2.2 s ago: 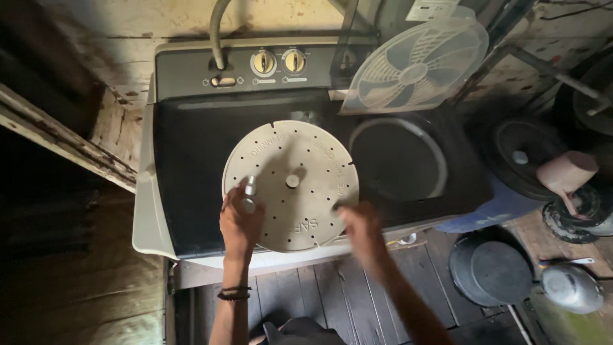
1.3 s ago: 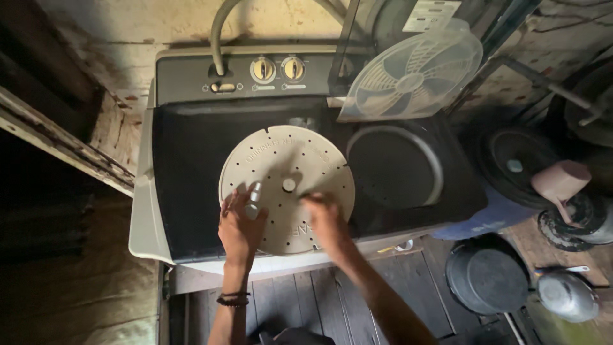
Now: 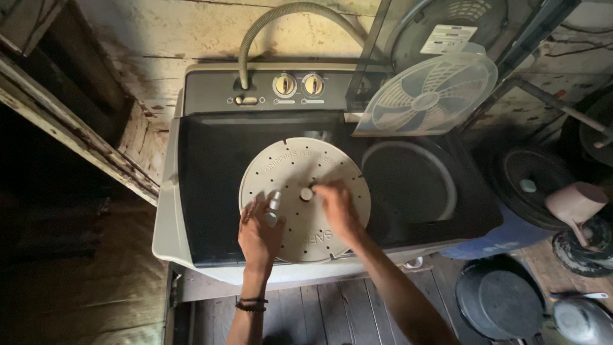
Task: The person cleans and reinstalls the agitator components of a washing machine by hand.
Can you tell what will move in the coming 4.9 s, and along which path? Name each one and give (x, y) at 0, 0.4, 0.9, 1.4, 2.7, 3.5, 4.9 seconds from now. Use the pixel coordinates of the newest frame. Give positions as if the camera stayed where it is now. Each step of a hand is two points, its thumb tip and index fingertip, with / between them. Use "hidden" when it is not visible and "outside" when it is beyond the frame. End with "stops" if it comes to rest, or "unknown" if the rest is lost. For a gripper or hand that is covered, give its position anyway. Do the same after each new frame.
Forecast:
small dark scouring pad: (315, 186) (319, 178) (320, 180) (330, 156) (262, 158) hidden (350, 169)
right hand: (328, 193)/(320, 183) (332, 185)/(327, 181) (329, 186)/(319, 181) (336, 163)/(330, 155) (264, 157)/(262, 154) (266, 156)/(265, 158) (353, 170)/(352, 168)

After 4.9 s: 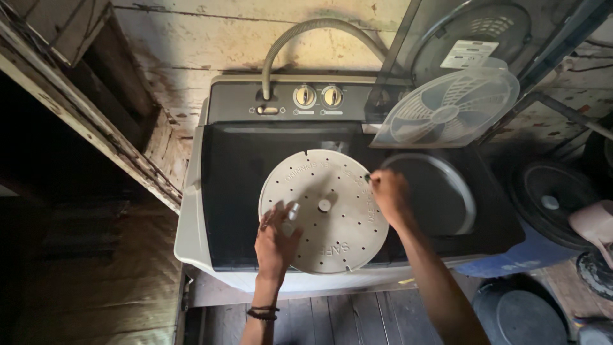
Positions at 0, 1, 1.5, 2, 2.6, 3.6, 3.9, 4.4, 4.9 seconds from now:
round beige perforated spin cover: (324, 211) (323, 209) (322, 209) (323, 209) (324, 208) (331, 222) (328, 225) (328, 211) (325, 201)
small clear spray bottle: (290, 218) (285, 221) (249, 227) (247, 228) (248, 228) (253, 226) (254, 225) stops
small dark scouring pad: (369, 178) (264, 183) (262, 184) (260, 186) (261, 193) (359, 173) (343, 224) (341, 206) (320, 230)
left hand: (300, 229)/(288, 204) (293, 231)/(286, 205) (266, 233)/(251, 233) (265, 233)/(244, 230) (267, 234)/(248, 233) (266, 231)/(250, 228) (262, 234)/(251, 225) (266, 229)/(256, 229) (272, 229)/(256, 224)
right hand: (371, 180)/(371, 177) (267, 182)/(264, 179) (266, 183)/(262, 180) (265, 185)/(262, 183) (270, 193)/(268, 195) (364, 175)/(363, 171) (349, 229)/(347, 221) (350, 207)/(346, 201) (327, 227)/(327, 232)

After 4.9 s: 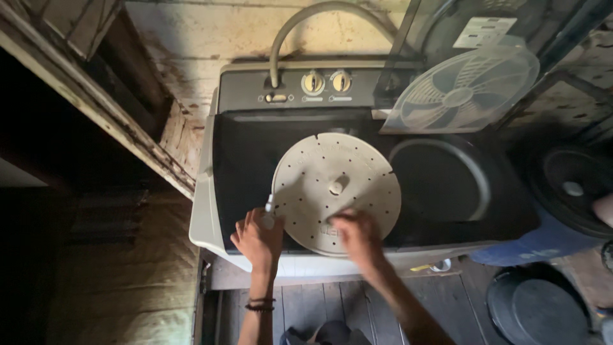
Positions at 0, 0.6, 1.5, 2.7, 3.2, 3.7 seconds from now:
small clear spray bottle: (268, 213) (271, 213) (270, 213) (273, 216) (292, 218) (327, 232)
small dark scouring pad: (330, 221) (315, 242) (303, 233) (355, 231) (362, 228) (382, 214)
left hand: (283, 220)/(267, 214) (284, 219)/(267, 212) (285, 219)/(269, 213) (286, 220)/(270, 213) (292, 228)/(284, 208) (334, 241)/(323, 216)
right hand: (338, 219)/(338, 224) (326, 248)/(313, 240) (309, 237)/(301, 233) (364, 240)/(356, 231) (357, 244)/(360, 233) (374, 220)/(373, 216)

